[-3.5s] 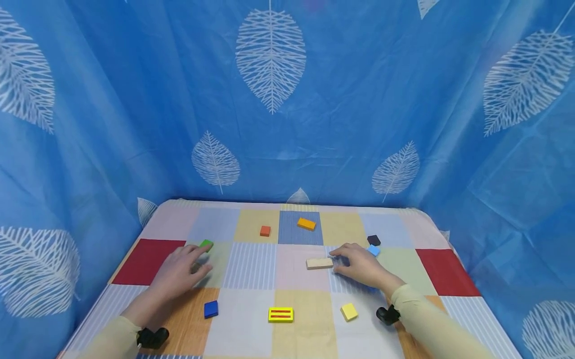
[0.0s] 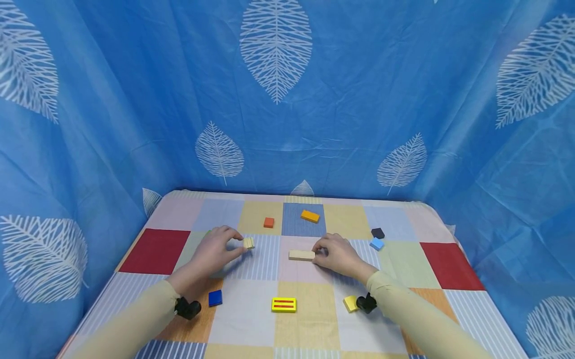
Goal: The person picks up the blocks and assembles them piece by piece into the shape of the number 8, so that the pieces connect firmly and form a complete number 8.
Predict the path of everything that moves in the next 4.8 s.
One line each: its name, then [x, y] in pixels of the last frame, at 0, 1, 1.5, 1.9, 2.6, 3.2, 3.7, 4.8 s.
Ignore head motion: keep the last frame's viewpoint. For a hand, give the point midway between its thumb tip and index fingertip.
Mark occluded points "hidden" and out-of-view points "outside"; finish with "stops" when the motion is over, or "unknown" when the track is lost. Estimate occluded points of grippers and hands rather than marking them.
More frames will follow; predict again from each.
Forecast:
small square wooden block: [249, 243] [275, 242] [282, 240] [284, 240] [285, 244] stops
left hand: [245, 247] [273, 245] [279, 243] [282, 243] [282, 246] stops

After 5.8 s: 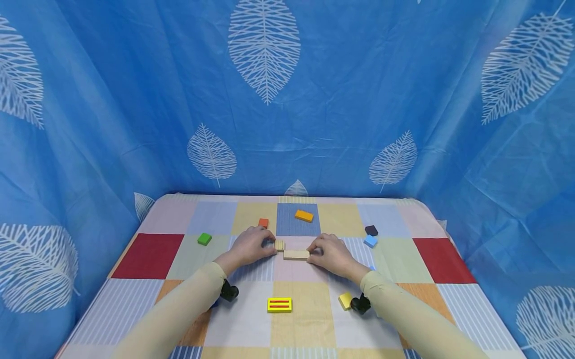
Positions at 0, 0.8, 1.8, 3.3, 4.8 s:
left hand: [277, 248] [278, 248] [277, 243] [243, 224] [198, 235]

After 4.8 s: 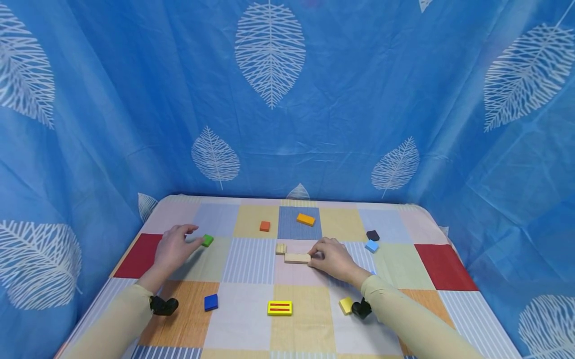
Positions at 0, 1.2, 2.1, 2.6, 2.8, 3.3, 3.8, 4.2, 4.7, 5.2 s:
green square block: [208, 240] [206, 240] [206, 240] [206, 240] [206, 240] [206, 240] [208, 239] [222, 237] [247, 246] [266, 253]
left hand: [200, 237] [201, 249] [202, 249] [202, 248] [202, 248] [202, 247] [203, 246] [217, 243] [243, 249] [263, 256]

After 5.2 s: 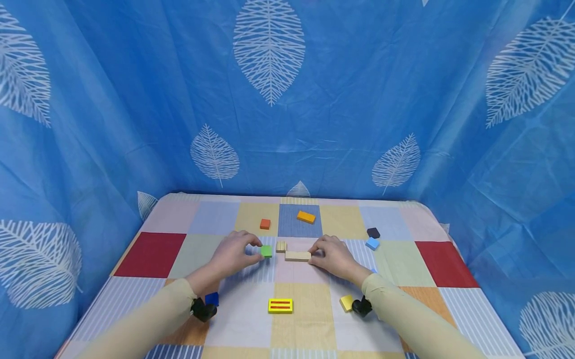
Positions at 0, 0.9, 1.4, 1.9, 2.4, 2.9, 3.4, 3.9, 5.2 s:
green square block: [266, 251] [278, 265] stops
left hand: [264, 254] [275, 267] stops

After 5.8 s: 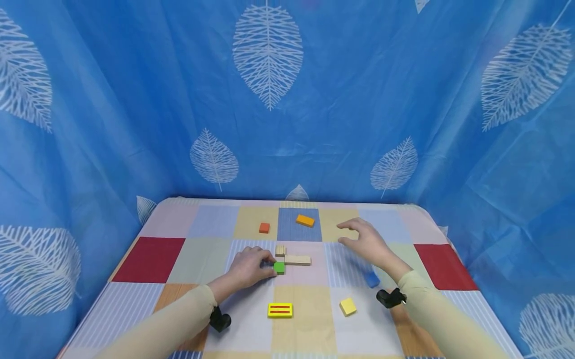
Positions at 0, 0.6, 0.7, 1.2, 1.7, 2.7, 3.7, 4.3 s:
right hand: [339, 234] [365, 229] [367, 232] [376, 251] [378, 275] [378, 279] stops

